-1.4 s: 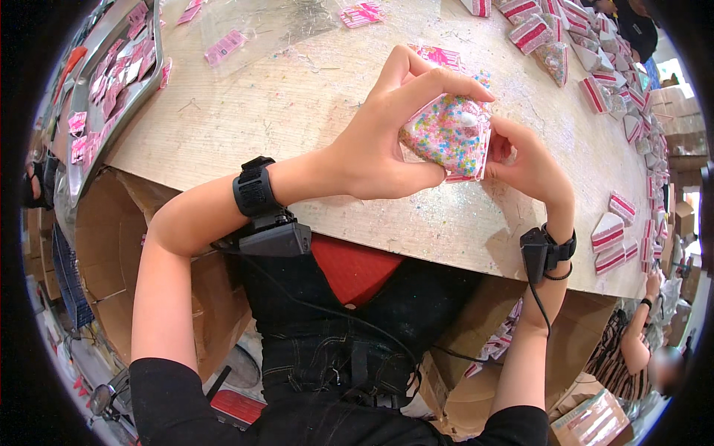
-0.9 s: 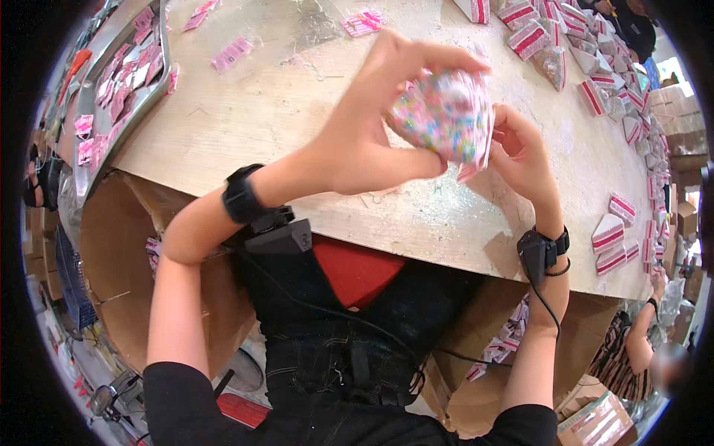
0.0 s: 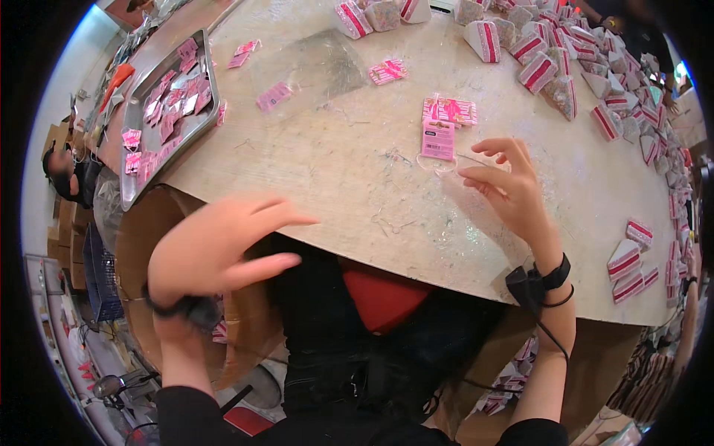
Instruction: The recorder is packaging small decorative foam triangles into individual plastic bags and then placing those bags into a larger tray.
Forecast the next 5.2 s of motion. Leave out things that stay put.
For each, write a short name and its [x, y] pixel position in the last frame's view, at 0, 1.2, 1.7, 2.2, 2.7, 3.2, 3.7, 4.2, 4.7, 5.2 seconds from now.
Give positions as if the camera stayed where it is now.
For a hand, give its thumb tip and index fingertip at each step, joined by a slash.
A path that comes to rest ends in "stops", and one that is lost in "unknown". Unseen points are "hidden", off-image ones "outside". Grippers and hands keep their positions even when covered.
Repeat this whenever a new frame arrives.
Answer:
pink hang tag with string: [440, 109] [451, 157] [461, 160] [463, 166] [461, 173] [473, 172] [474, 183] [466, 177] [468, 178] [477, 180]
left hand: [281, 259]/[306, 220] [452, 127]/[459, 141] [460, 145]/[473, 141] [460, 150]/[456, 148] [460, 141]/[455, 135] [459, 161]/[464, 149] [461, 168]/[478, 153] [468, 152]/[457, 146] [476, 150]/[466, 158] [469, 64]/[461, 62]
right hand: [475, 175]/[469, 165] [492, 144]/[480, 142] [478, 155]/[476, 148] [470, 162]/[469, 155] [466, 168]/[463, 158] [482, 153]/[469, 156] [479, 165]/[476, 166] [472, 163]/[475, 151] [480, 163]/[484, 151] [490, 160]/[497, 155]

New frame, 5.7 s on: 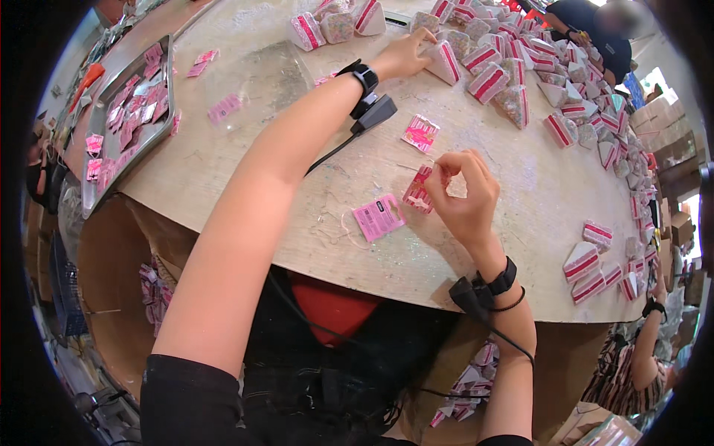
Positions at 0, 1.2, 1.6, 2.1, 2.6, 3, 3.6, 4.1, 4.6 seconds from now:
bagged foam cake slice with sprinkles: [443, 61] [403, 141] [401, 146] [403, 149] [403, 152] [403, 146] [401, 164] [397, 173] [401, 176]
pink hang tag with string: [423, 190] [416, 188] [419, 198] [420, 199] [421, 202] [417, 201] [419, 205] stops
left hand: [436, 62]/[429, 41] [388, 155]/[390, 146] [402, 171]/[399, 137] [402, 175]/[400, 145] [402, 174]/[402, 144] [403, 145]/[399, 119] [407, 162]/[416, 146] [411, 175]/[419, 158] [398, 199]/[422, 152]

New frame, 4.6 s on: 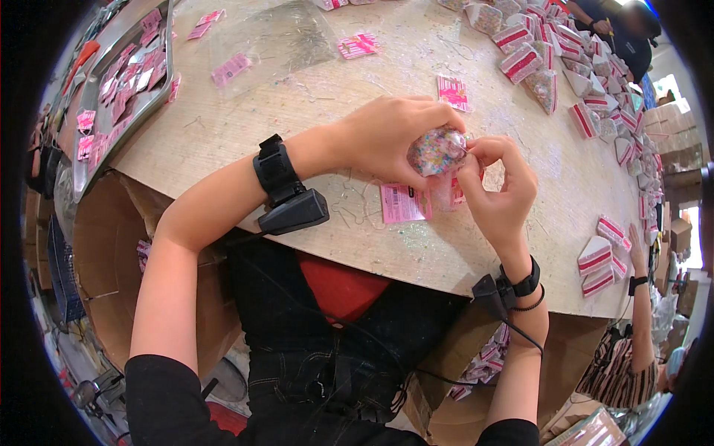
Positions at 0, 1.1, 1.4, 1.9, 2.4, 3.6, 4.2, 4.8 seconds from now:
bagged foam cake slice with sprinkles: [437, 152] [443, 156] [455, 130] [439, 158] [429, 164] [428, 183] stops
pink hang tag with string: [457, 187] [456, 191] [450, 212] [462, 187] [466, 220] [463, 217] [461, 216] [458, 220]
left hand: [429, 175]/[460, 128] [424, 166]/[470, 139] [428, 151]/[471, 135] [438, 179]/[469, 134] [421, 195]/[454, 155] [417, 197]/[448, 169] [420, 193]/[448, 166] [420, 198]/[445, 171]
right hand: [469, 159]/[475, 153] [475, 165]/[472, 160] [477, 162]/[469, 165] [477, 158]/[483, 155] [472, 168]/[478, 160] [467, 174]/[471, 165] [463, 168]/[465, 166] [472, 184]/[453, 171]

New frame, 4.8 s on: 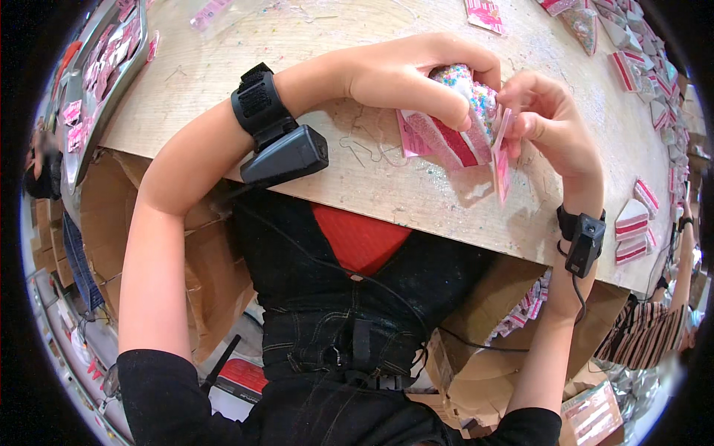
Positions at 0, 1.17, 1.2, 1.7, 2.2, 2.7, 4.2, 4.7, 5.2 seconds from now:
pink hang tag with string: [417, 136] [451, 106] [459, 101] [523, 54] [524, 58] [548, 52] [311, 186] [351, 193] [491, 35]
left hand: [457, 131]/[484, 100] [87, 258]/[87, 248] [87, 246]/[91, 231] [491, 40]/[493, 46] [491, 47]/[509, 31] [470, 12]/[482, 6] outside/[460, 5] outside/[465, 3] [477, 10]/[484, 28]
right hand: [521, 119]/[495, 101] [454, 128]/[463, 85] [457, 124]/[465, 83] [507, 66]/[511, 42] [514, 70]/[515, 52] [552, 63]/[538, 60] [441, 102]/[455, 84] [381, 216]/[355, 199] [517, 37]/[489, 39]

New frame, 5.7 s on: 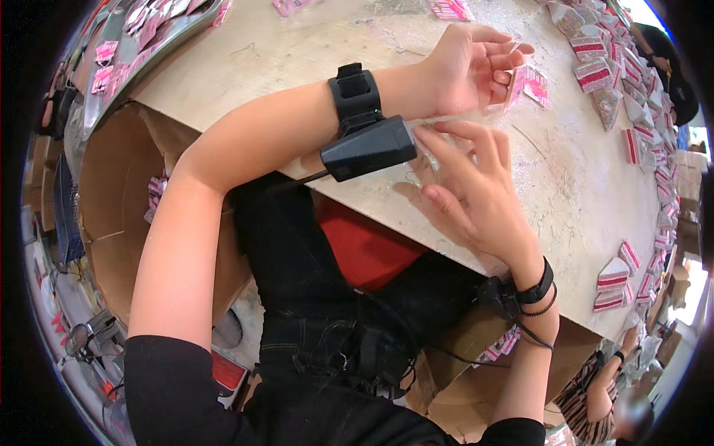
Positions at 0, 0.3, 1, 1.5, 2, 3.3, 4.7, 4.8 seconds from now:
pink hang tag with string: [517, 86] [512, 87] [514, 89] [514, 90] [526, 85] hidden [530, 192] [524, 189]
left hand: [512, 35]/[534, 57] [499, 37]/[518, 53] [502, 31]/[527, 48] [507, 30]/[534, 49] [539, 84]/[560, 78] [511, 112]/[512, 110] [514, 138]/[511, 123] [509, 127]/[502, 118]
right hand: [427, 187]/[429, 144] [475, 174]/[467, 159] [477, 164]/[479, 143] [463, 156]/[473, 125] [571, 118]/[568, 117] [499, 146]/[548, 99] [525, 153]/[518, 172] [522, 148]/[514, 169]

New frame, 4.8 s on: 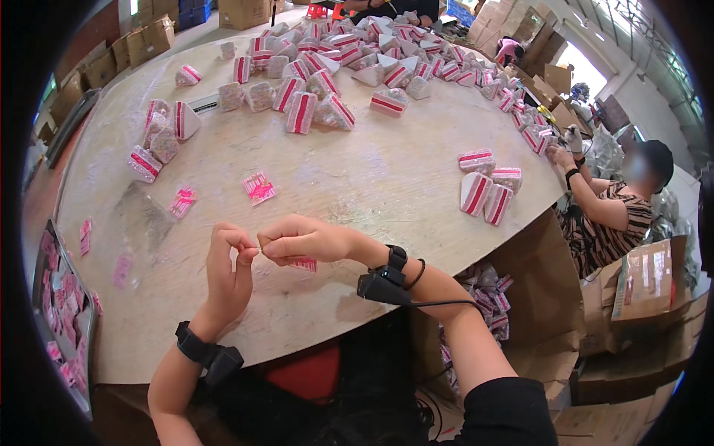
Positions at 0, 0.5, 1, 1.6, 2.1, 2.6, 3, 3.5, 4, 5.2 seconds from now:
bagged foam cake slice with sprinkles: [301, 111] [301, 111] [301, 111] [301, 111] [301, 111] [295, 127] [241, 213] [258, 217] [261, 218] [244, 213]
pink hang tag with string: [302, 264] hidden hidden [280, 233] [333, 176] [352, 141] [277, 244] [290, 240] [288, 241] [275, 243]
left hand: [254, 245]/[246, 245] [248, 230]/[247, 232] [251, 220]/[259, 236] [257, 228]/[255, 233] [294, 139]/[273, 125] [290, 141]/[293, 109] [230, 227]/[243, 221] [256, 234]/[252, 195] [255, 234]/[255, 203] [247, 232]/[237, 212]
right hand: [265, 252]/[281, 263] [261, 238]/[254, 231] [268, 232]/[269, 228] [263, 235]/[265, 231] [327, 139]/[330, 146] [335, 134]/[338, 135] [282, 219]/[283, 216] [289, 214]/[287, 207] [288, 215]/[285, 209] [278, 207]/[271, 201]

